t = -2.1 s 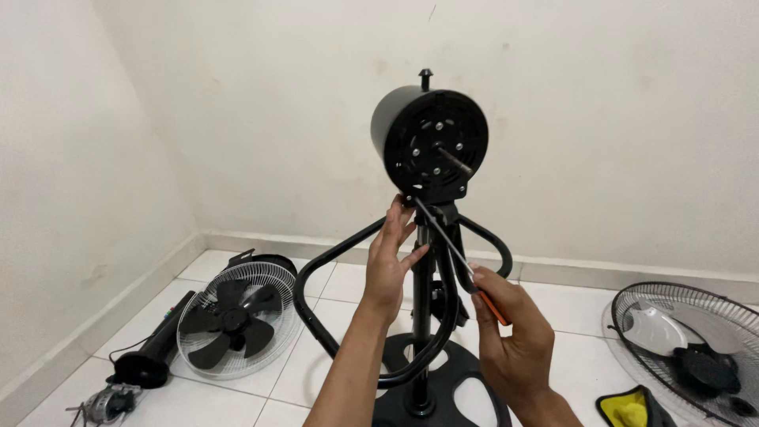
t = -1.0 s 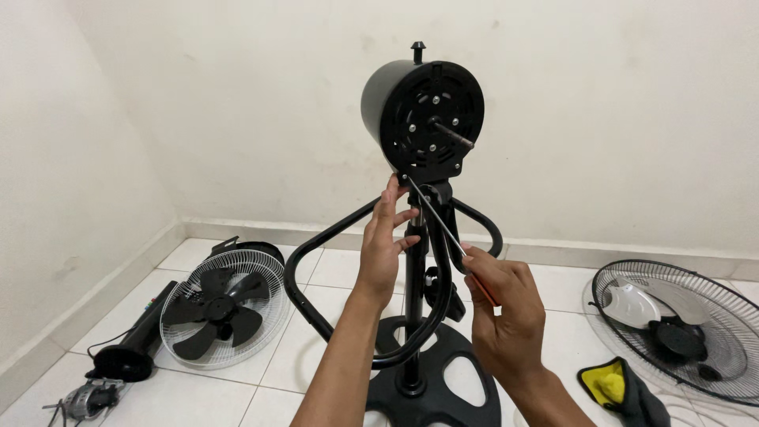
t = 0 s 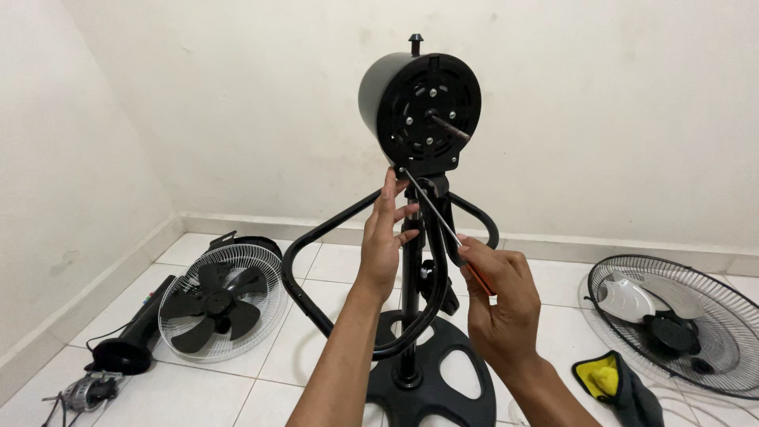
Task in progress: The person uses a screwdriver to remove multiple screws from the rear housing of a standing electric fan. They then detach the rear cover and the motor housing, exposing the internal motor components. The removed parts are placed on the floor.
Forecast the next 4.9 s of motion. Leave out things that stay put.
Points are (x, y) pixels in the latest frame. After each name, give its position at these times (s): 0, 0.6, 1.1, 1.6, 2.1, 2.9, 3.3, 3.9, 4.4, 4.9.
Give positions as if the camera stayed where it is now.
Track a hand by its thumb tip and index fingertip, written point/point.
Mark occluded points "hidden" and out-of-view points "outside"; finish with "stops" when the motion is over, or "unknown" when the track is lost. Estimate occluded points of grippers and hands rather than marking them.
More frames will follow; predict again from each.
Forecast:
orange-handled screwdriver: (452, 235) (451, 234) (451, 228) (452, 210) (456, 206) (459, 203) (461, 198) (459, 203) (455, 207) (465, 210)
left hand: (388, 192)/(398, 170) (386, 193)/(397, 171) (384, 192)/(396, 169) (380, 192)/(401, 174) (385, 189)/(405, 174) (388, 190)/(408, 171) (389, 190)/(407, 168) (371, 196)/(403, 182) (376, 187)/(408, 184) (382, 182)/(406, 184)
right hand: (463, 266)/(460, 249) (462, 268)/(461, 251) (463, 259)/(476, 232) (471, 234)/(467, 227) (473, 215)/(475, 214) (490, 219)/(488, 224) (502, 219)/(497, 221) (475, 215)/(482, 195) (479, 235)/(480, 215) (488, 232)/(490, 217)

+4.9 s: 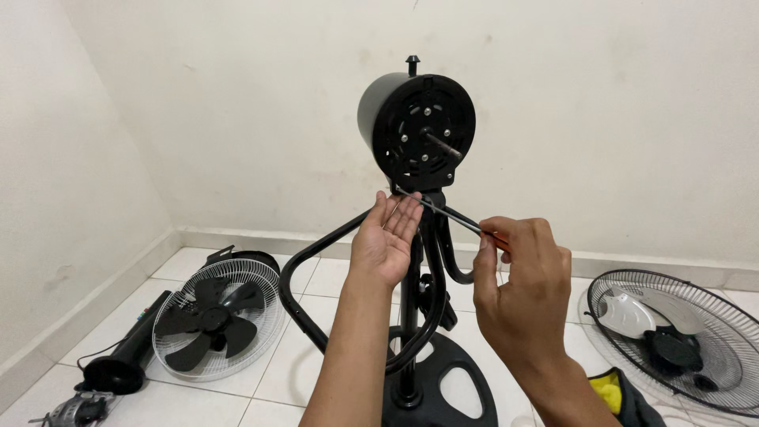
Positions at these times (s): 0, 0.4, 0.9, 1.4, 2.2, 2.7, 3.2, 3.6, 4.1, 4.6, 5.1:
orange-handled screwdriver: (460, 222) (466, 217) (531, 231) (527, 252) (536, 324) (566, 329) (563, 349) (583, 413) (598, 371) (561, 169) (528, 216)
left hand: (378, 194)/(402, 196) (386, 193)/(404, 195) (397, 185)/(399, 197) (403, 183)/(405, 195) (516, 329)/(503, 331) (544, 352)/(535, 353) (552, 360)/(543, 358) (545, 349)/(530, 346) (532, 330)/(530, 326) (321, 235)/(331, 222) (432, 230)/(409, 212)
right hand: (483, 244)/(485, 229) (500, 237)/(497, 227) (567, 253)/(564, 245) (559, 275)/(555, 270) (526, 341)/(513, 331) (547, 342)/(551, 356) (544, 351)/(554, 368) (564, 418)/(565, 424) (588, 384)/(594, 389) (571, 210)/(587, 194) (552, 222)/(548, 222)

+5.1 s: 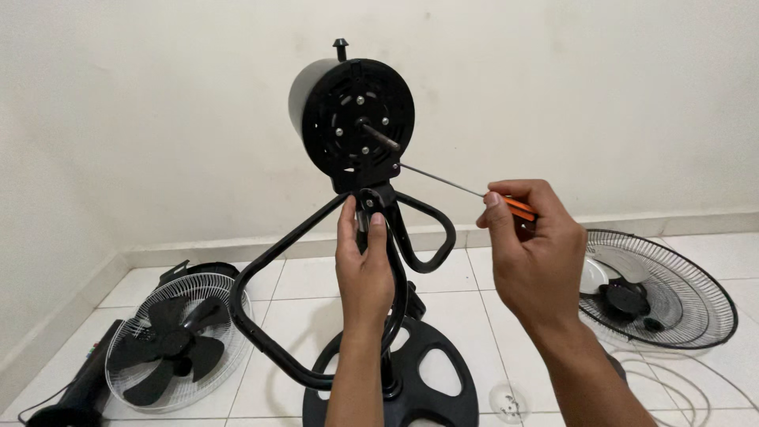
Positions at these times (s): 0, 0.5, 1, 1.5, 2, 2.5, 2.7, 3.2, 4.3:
left hand: (380, 219)/(358, 203) (399, 217)/(330, 184) (395, 215)/(328, 175) (399, 214)/(330, 177) (384, 198)/(324, 181) (363, 191)/(339, 173) (361, 192)/(336, 173) (362, 192)/(338, 172) (376, 196)/(362, 191)
right hand: (493, 196)/(491, 196) (496, 198)/(494, 194) (487, 204)/(487, 198) (481, 214)/(481, 206) (476, 208)/(475, 204) (492, 192)/(491, 192) (485, 185)/(482, 178) stops

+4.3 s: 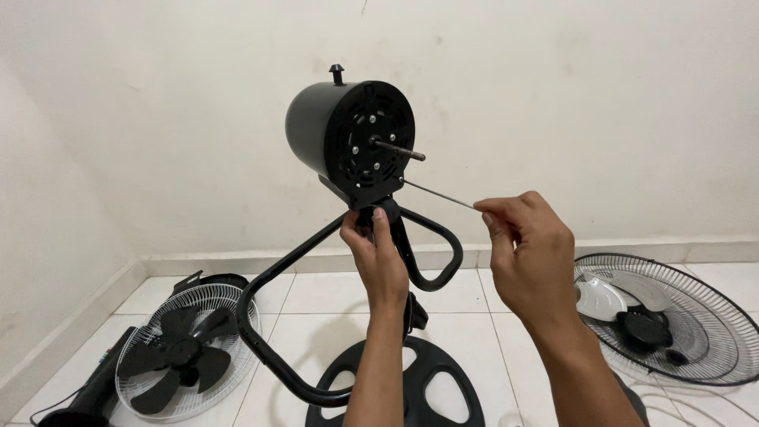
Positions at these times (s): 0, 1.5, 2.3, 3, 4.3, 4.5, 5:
orange-handled screwdriver: (465, 205) (464, 208) (464, 208) (466, 214) (445, 158) (457, 154) (563, 351)
left hand: (378, 213)/(366, 208) (375, 198)/(407, 179) (372, 199)/(407, 180) (373, 200)/(406, 184) (301, 214)/(326, 202) (293, 215)/(313, 206) (494, 301)/(491, 310)
right hand: (487, 211)/(481, 205) (483, 207)/(491, 197) (482, 207)/(489, 197) (496, 233)/(488, 225) (398, 178)/(397, 181) (412, 179)/(411, 188) (538, 362)/(543, 368)

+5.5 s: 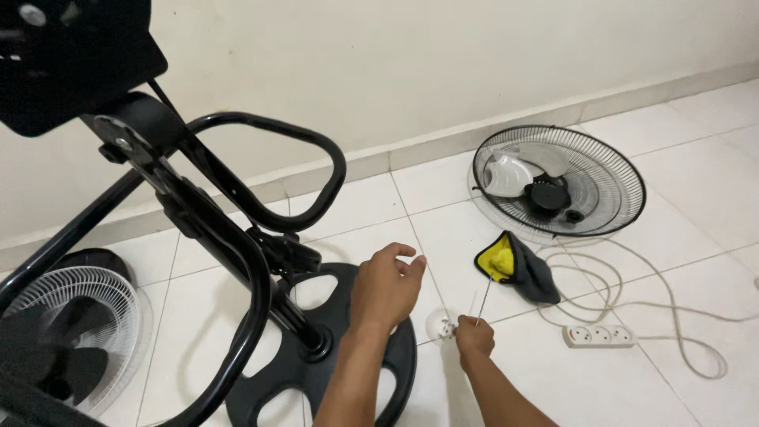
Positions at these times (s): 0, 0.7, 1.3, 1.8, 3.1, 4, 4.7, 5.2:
orange-handled screwdriver: (482, 308) (130, 10) (40, 45) (88, 27) (33, 37) outside outside outside
black fan motor head: (74, 57) (74, 57) outside outside outside outside outside outside
left hand: (423, 261)/(412, 257) outside outside outside outside outside outside outside
right hand: (458, 318)/(461, 323) (204, 88)/(225, 62) (103, 42)/(135, 61) outside/(162, 6) (85, 20)/(101, 5) outside outside outside

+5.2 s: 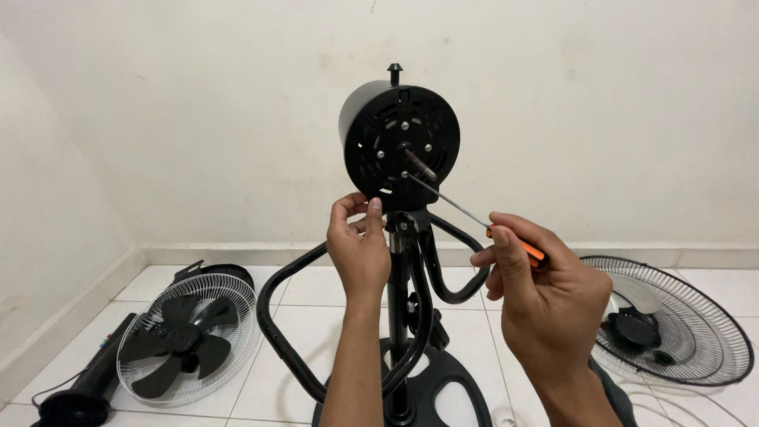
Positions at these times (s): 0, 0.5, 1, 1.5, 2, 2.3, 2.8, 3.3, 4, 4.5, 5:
orange-handled screwdriver: (480, 221) (480, 223) (474, 226) (452, 231) (453, 230) (471, 226) (471, 224) (474, 220) (478, 228) stops
left hand: (377, 199)/(372, 199) (377, 198)/(372, 199) (377, 199)/(372, 199) (375, 198)/(372, 200) (378, 197)/(373, 198) (378, 197)/(373, 198) (377, 200)/(373, 200) (378, 192)/(354, 188) (406, 181)/(400, 174) stops
right hand: (500, 231)/(491, 219) (500, 232)/(492, 219) (491, 237)/(489, 224) (452, 248)/(453, 232) (468, 249)/(475, 225) (483, 232)/(492, 234) (485, 235)/(485, 235) (496, 236)/(500, 217) (490, 231)/(495, 229) (478, 240)/(484, 228) (487, 230)/(492, 230)

